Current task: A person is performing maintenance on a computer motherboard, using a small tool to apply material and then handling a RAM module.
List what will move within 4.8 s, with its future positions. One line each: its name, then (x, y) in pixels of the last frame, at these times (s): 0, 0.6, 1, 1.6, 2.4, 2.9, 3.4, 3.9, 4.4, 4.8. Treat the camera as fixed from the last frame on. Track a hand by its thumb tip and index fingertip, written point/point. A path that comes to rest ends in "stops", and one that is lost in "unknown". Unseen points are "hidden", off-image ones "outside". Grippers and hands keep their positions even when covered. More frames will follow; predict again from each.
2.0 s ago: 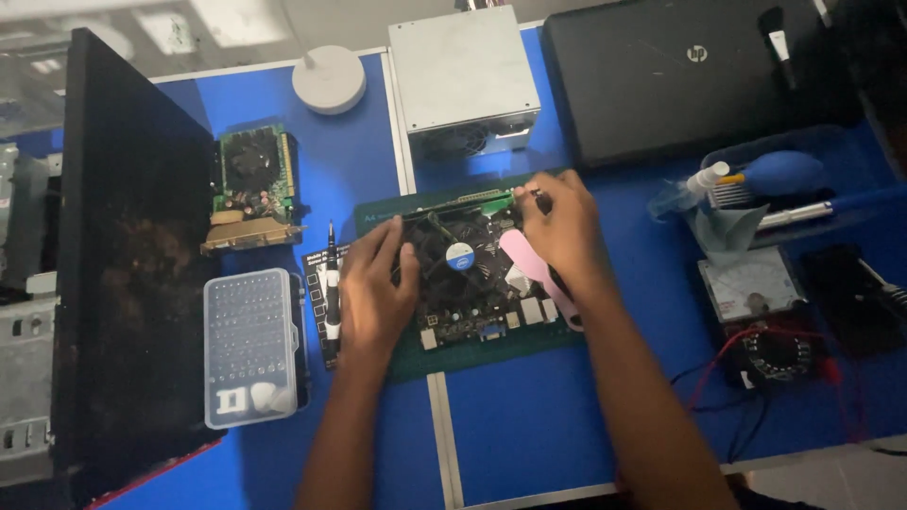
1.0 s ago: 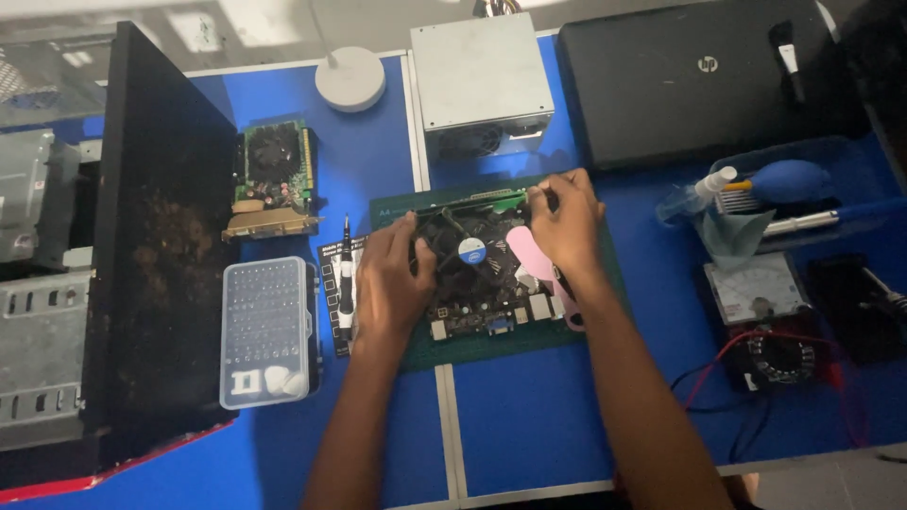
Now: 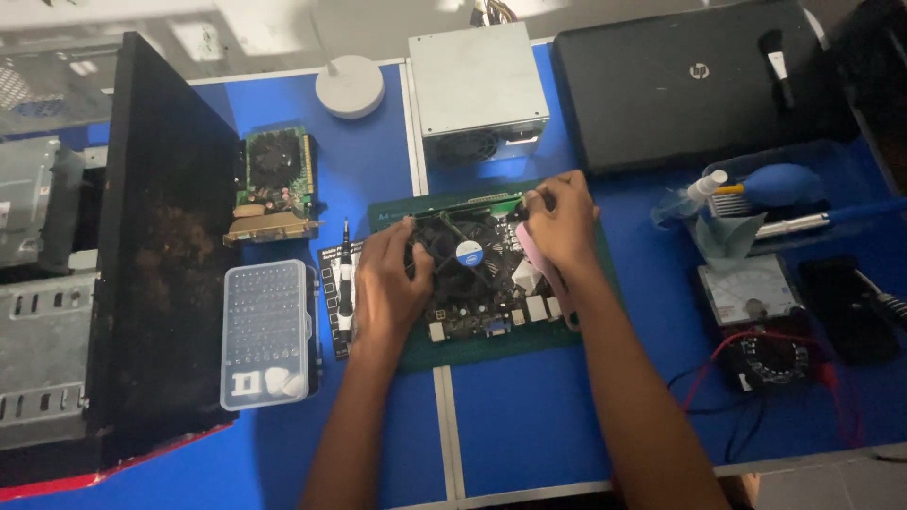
green RAM module: (473, 204) (471, 208) (470, 205) (468, 202) (465, 197) (463, 196) (463, 183) (508, 161) (525, 174) (513, 182)
right hand: (530, 197)/(532, 197) (528, 200)/(525, 186) (499, 204)/(493, 188) (498, 206)/(493, 206) (495, 188)/(491, 182) (486, 199)/(480, 199) (491, 189)/(484, 187) (542, 172)/(541, 173) (552, 180)/(549, 183) (541, 183)/(538, 195)

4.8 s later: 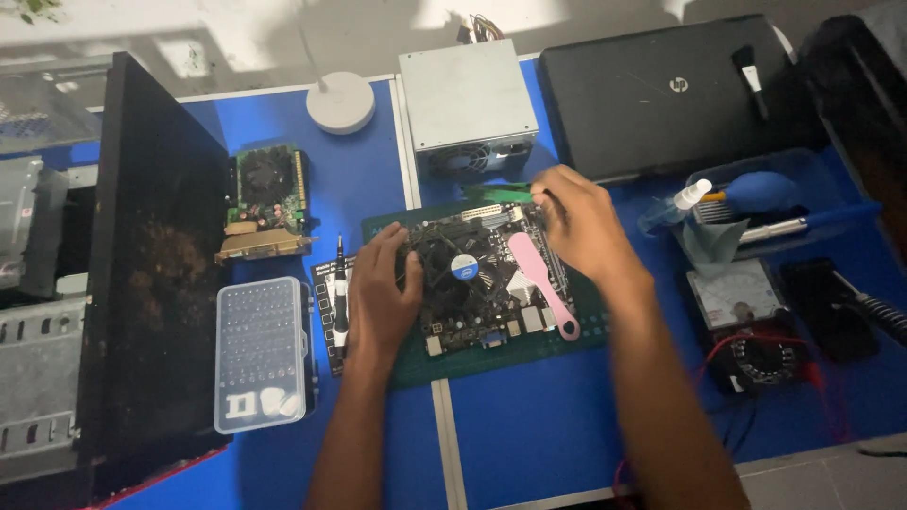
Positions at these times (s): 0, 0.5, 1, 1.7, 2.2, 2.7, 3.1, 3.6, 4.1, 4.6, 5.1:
green RAM module: (507, 194) (579, 203) (556, 213) (557, 216) (561, 217) (558, 214) (569, 204) (549, 162) (475, 148) (468, 129) (470, 124)
right hand: (534, 195)/(532, 207) (605, 230)/(601, 228) (578, 256)/(573, 254) (573, 262)/(567, 246) (570, 259)/(576, 243) (579, 258)/(581, 234) (596, 251)/(597, 213) (577, 217)/(575, 175) (488, 172)/(498, 154) (463, 193)/(499, 154) (467, 182)/(504, 164)

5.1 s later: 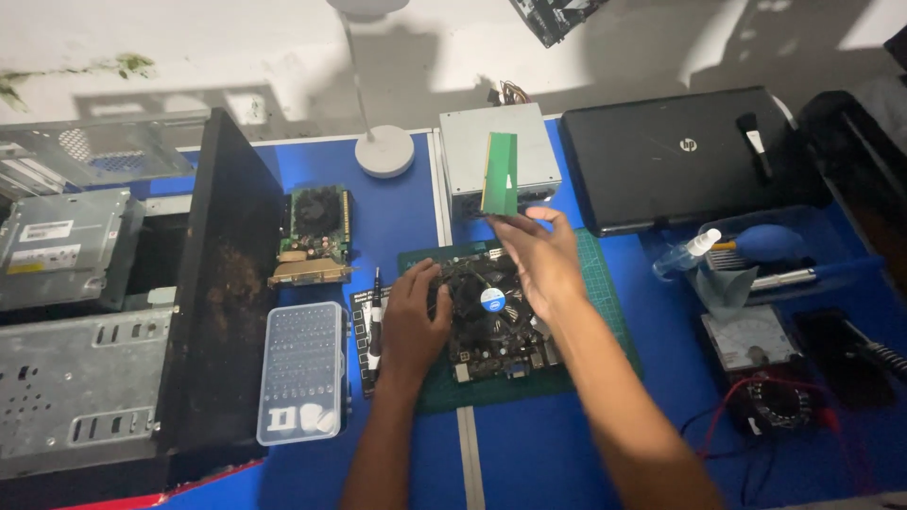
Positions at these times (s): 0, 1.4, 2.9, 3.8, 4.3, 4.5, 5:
pink brush: hidden (562, 249) (530, 250) (543, 248) (567, 269) (573, 255) (578, 253)
left hand: (442, 286)/(439, 266) (446, 291)/(446, 259) (477, 313)/(459, 265) (474, 303)/(452, 259) (471, 317)/(456, 271) (471, 320)/(458, 276) (487, 359)/(472, 295)
right hand: (499, 224)/(531, 210) (553, 255)/(552, 244) (519, 248)/(539, 240) (522, 249)/(536, 242) (537, 260)/(571, 268) (548, 243)/(570, 251) (570, 244)/(584, 257)

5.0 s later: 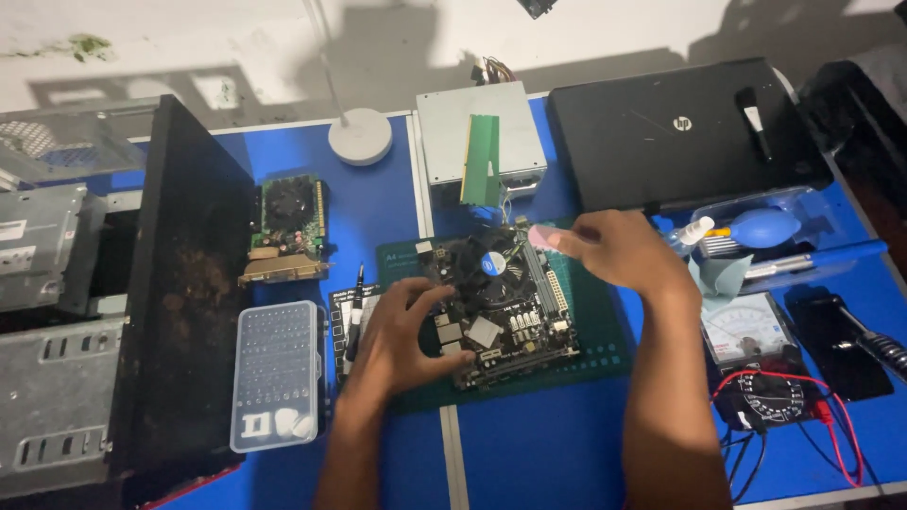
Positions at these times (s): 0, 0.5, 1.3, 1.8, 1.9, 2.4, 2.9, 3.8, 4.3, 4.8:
pink brush: (564, 244) (544, 250) (525, 278) (496, 279) (482, 290) (473, 344) (475, 341) (473, 319) (477, 332) (486, 325)
motherboard with CPU fan: (502, 306) (497, 303) (492, 304) (499, 301) (496, 301) (493, 304) (493, 304) (485, 281) stops
left hand: (468, 359)/(452, 292) (419, 295)/(393, 268) (436, 305)/(433, 274) (427, 292)/(431, 271) (428, 293)/(430, 272) (431, 295)/(434, 274) (453, 304)/(446, 278) (431, 288)/(436, 266) (439, 292)/(447, 285) (449, 301)/(448, 290)
right hand: (553, 238)/(569, 250) (533, 244)/(544, 257) (507, 270)/(525, 274) (495, 290)/(490, 265) (486, 307)/(476, 273) (475, 351)/(478, 368) (475, 348)/(464, 339) (478, 332)/(473, 325) (484, 347)/(478, 338) (503, 341)/(488, 329)

